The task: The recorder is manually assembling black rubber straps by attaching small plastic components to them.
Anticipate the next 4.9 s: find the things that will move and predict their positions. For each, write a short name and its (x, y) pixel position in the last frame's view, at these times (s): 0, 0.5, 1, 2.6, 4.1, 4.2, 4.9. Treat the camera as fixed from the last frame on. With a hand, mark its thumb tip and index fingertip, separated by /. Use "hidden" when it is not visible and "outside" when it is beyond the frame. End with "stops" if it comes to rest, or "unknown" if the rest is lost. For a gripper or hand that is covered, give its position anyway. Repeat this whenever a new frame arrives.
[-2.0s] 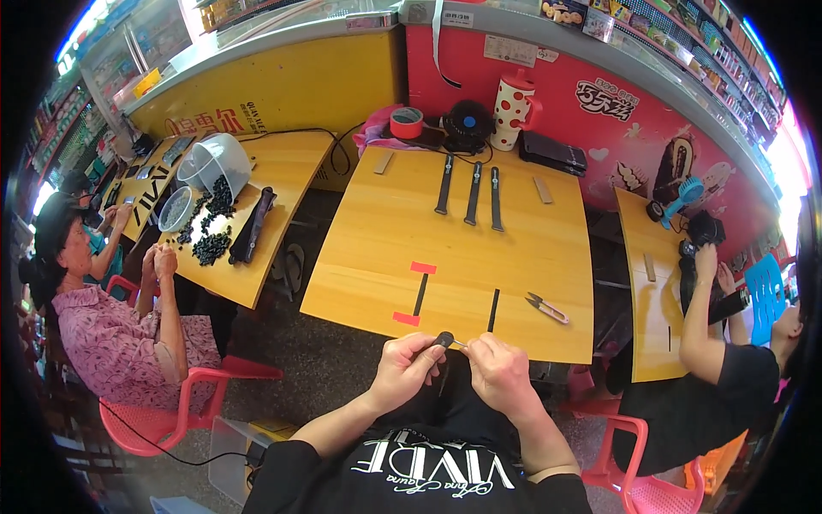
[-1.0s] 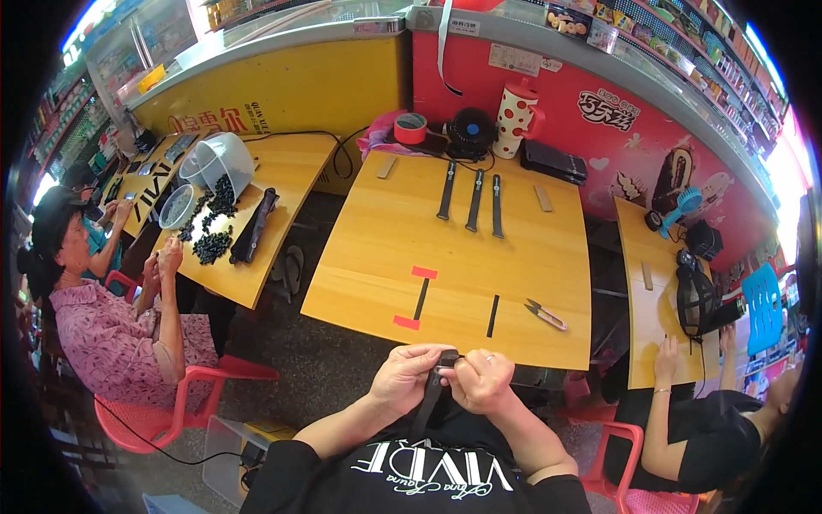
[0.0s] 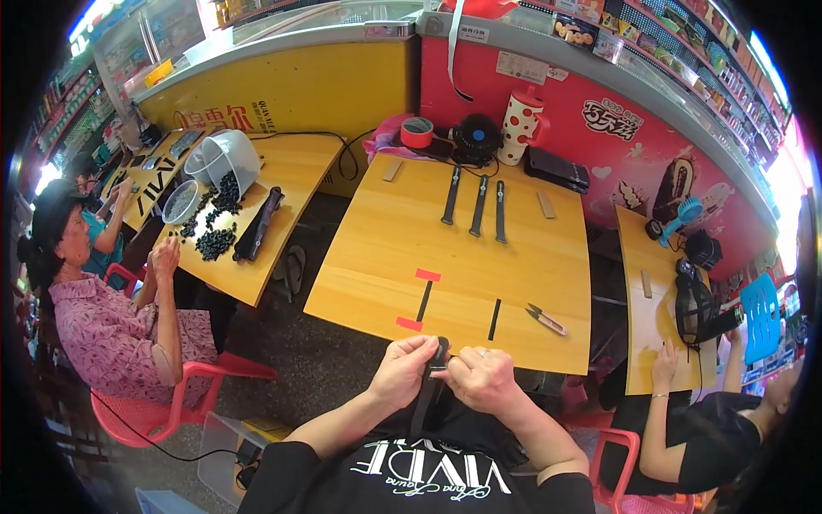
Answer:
stack of black straps: (426, 385) (410, 359) (360, 269) (361, 280) (357, 283) (374, 310) (449, 381)
black strap with white logo: hidden (412, 415) (429, 415) (424, 187) stops
small thin metal pick: hidden hidden hidden (494, 311) (487, 304) (486, 301) (482, 299)
left hand: (432, 343)/(445, 346) (409, 304)/(419, 318) (347, 212)/(351, 224) (424, 191)/(421, 177) (349, 263)/(355, 259) (363, 286)/(373, 280) (435, 349)/(449, 354)
right hand: (438, 375)/(462, 377) (419, 409)/(453, 407) (449, 434)/(483, 422) (492, 315)/(506, 326) (487, 306)/(496, 313) stops

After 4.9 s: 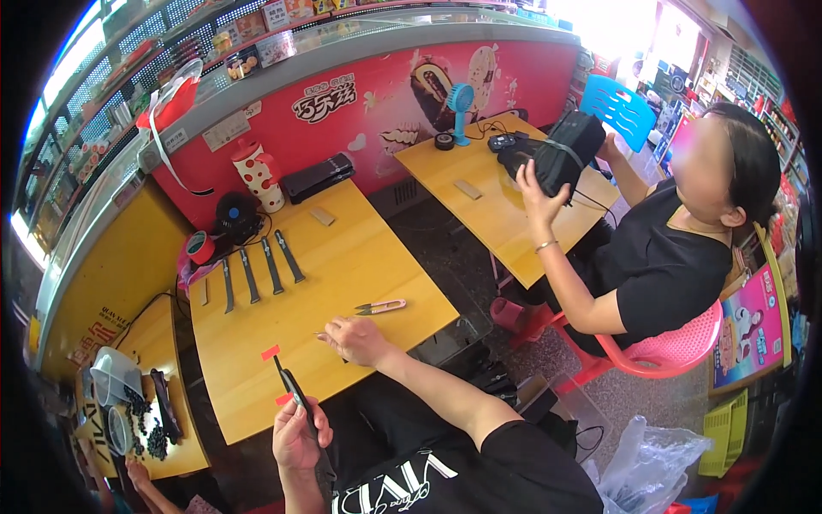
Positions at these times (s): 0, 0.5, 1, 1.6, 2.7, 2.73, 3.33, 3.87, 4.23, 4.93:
stack of black straps: (312, 427) (312, 433) (310, 430) (308, 413) (367, 382) (367, 383) (373, 379) (374, 383) (359, 377) (357, 374)
small thin metal pick: (319, 335) (321, 335) (318, 336) (317, 378) (356, 335) (357, 335) hidden hidden hidden hidden
left hand: (298, 407)/(311, 403) (304, 412)/(315, 406) (301, 411)/(315, 405) (305, 393)/(317, 381) (310, 418)/(310, 415) (318, 418)/(318, 415) (367, 454)/(371, 451) (336, 461)/(342, 457) (305, 490)/(310, 484) (234, 495)/(249, 446)
right hand: (322, 338)/(334, 336) (324, 338)/(336, 336) (322, 340)/(332, 338) (324, 382)/(332, 384) (353, 350)/(357, 352) (352, 354)/(358, 355) (342, 354)/(357, 353) (353, 359)/(360, 358) (351, 351)/(357, 354) (345, 331)/(346, 332)

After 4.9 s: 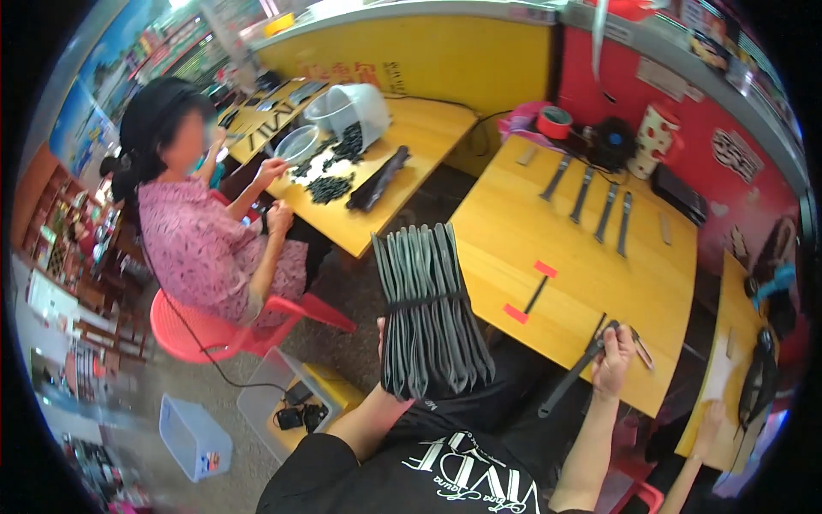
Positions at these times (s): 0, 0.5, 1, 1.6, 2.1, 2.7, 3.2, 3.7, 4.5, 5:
banded bundle of black fabric pieces: (430, 310) (503, 284) (549, 221) (505, 214) (468, 160) (477, 140) (485, 181) (531, 222) (376, 319) (414, 347)
left hand: (377, 322)/(455, 312) (457, 274)/(501, 272) (508, 227)/(543, 181) (491, 235)/(487, 194) (460, 184)/(455, 153) (429, 127)/(461, 121) (462, 183)/(514, 170) (496, 215)/(519, 197) (350, 342)/(358, 300) (422, 344)/(416, 337)

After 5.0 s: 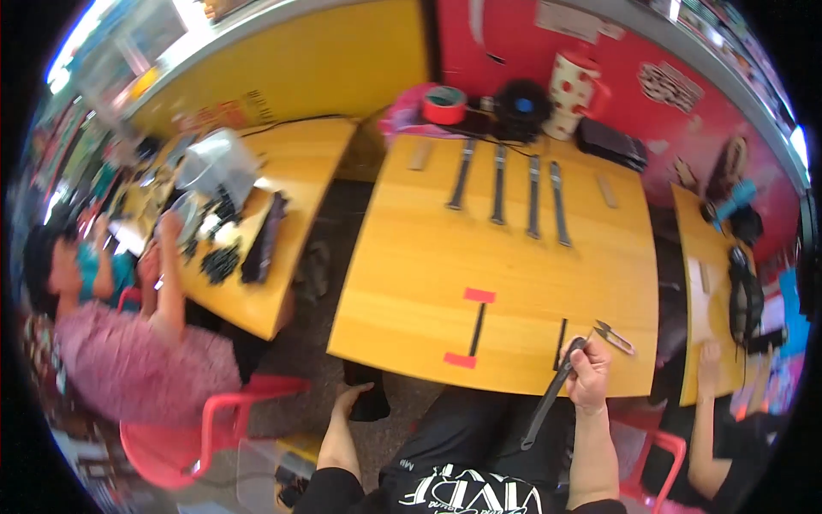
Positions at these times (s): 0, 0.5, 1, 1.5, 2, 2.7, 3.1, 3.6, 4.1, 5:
stack of black straps: (552, 392) (554, 391) (550, 396) (537, 390) (532, 419) (527, 417) (528, 412) (526, 413) (519, 417) (516, 422)
small thin metal pick: (590, 335) (594, 356) (582, 348) (577, 331) (587, 379) (562, 384) (557, 385) (556, 386) (552, 391) (539, 404)
left hand: (373, 385)/(365, 378) (391, 389)/(385, 386) (341, 357)/(337, 354) (357, 371)/(362, 355) (554, 385)/(568, 383) (550, 386)/(554, 381) (547, 382)/(552, 378) (547, 385)/(550, 380) (542, 393)/(541, 394) (535, 410)/(534, 410)
right hand: (573, 349)/(572, 350) (577, 369)/(573, 376) (565, 364)/(566, 366) (559, 343)/(557, 352) (587, 392)/(586, 390) (565, 399)/(569, 400) (561, 399)/(565, 400) (561, 399)/(564, 401) (566, 399)/(566, 396) (536, 412)/(529, 419)

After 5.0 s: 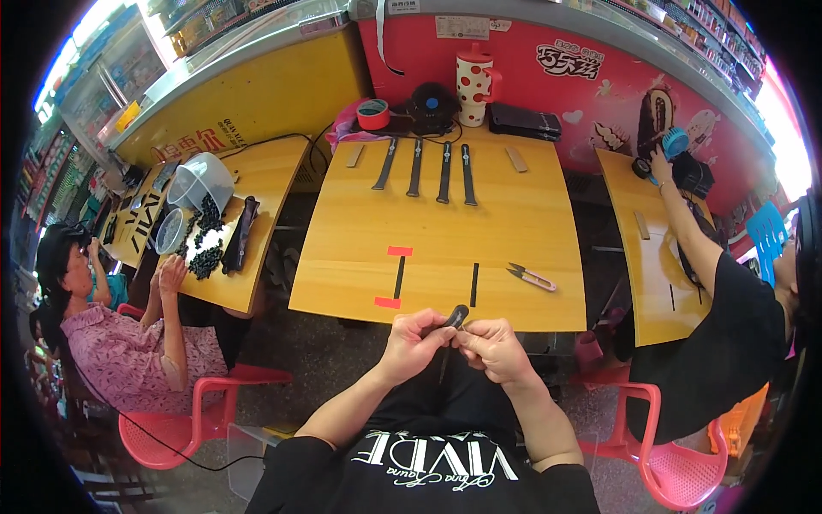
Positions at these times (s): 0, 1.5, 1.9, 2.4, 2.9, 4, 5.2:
stack of black straps: (439, 347) (421, 356) (422, 359) (424, 359) (425, 358) (429, 376) (425, 381)
left hand: (452, 332)/(452, 333) (429, 331)/(436, 330) (430, 334)/(436, 332) (432, 335)/(437, 333) (434, 339)/(434, 335) (432, 337)/(452, 335) (425, 336)/(442, 346)
right hand: (458, 338)/(454, 346) (452, 339)/(457, 343) (454, 338)/(459, 343) (455, 337)/(460, 340) (451, 342)/(453, 346) (445, 350)/(459, 350) (439, 356)/(461, 359)

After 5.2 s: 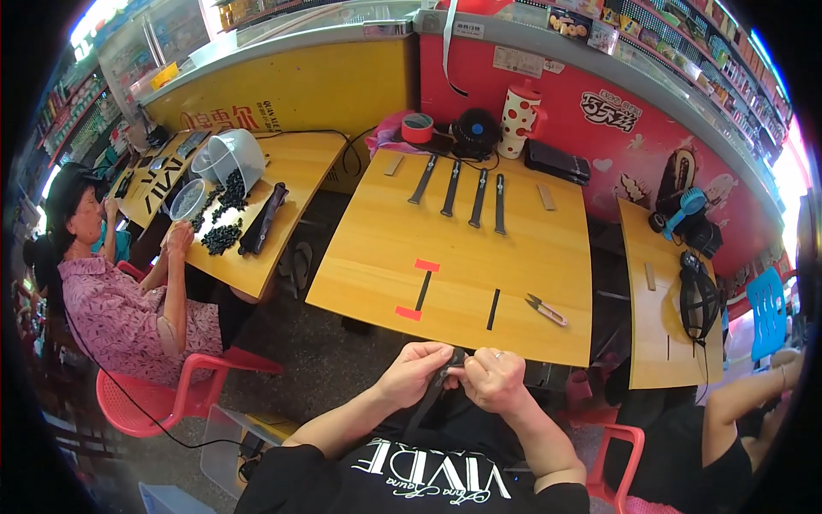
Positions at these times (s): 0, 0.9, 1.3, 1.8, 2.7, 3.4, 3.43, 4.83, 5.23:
stack of black straps: (433, 392) (352, 259) (353, 261) (353, 261) (353, 261) (381, 286) (383, 294) (425, 345) (427, 349)
black strap with white logo: hidden (486, 430) (503, 347) (543, 239) (522, 220) (523, 207) stops
small thin metal pick: hidden hidden (552, 307) hidden hidden (429, 339) (425, 338) (451, 329) (454, 333)
left hand: (444, 348)/(458, 360) (350, 213)/(347, 225) (479, 301)/(495, 282) (541, 265)/(547, 278) (519, 272)/(521, 276) (382, 256)/(386, 261) (391, 262)/(403, 271) (439, 328)/(446, 338) (443, 335)/(447, 345)
right hand: (453, 369)/(474, 375) (476, 422)/(500, 418) (562, 302)/(571, 318) (560, 188)/(566, 205) (522, 207)/(523, 200) (450, 343)/(438, 332) (437, 353)/(426, 342) (462, 337)/(461, 337) (460, 338)/(459, 340)

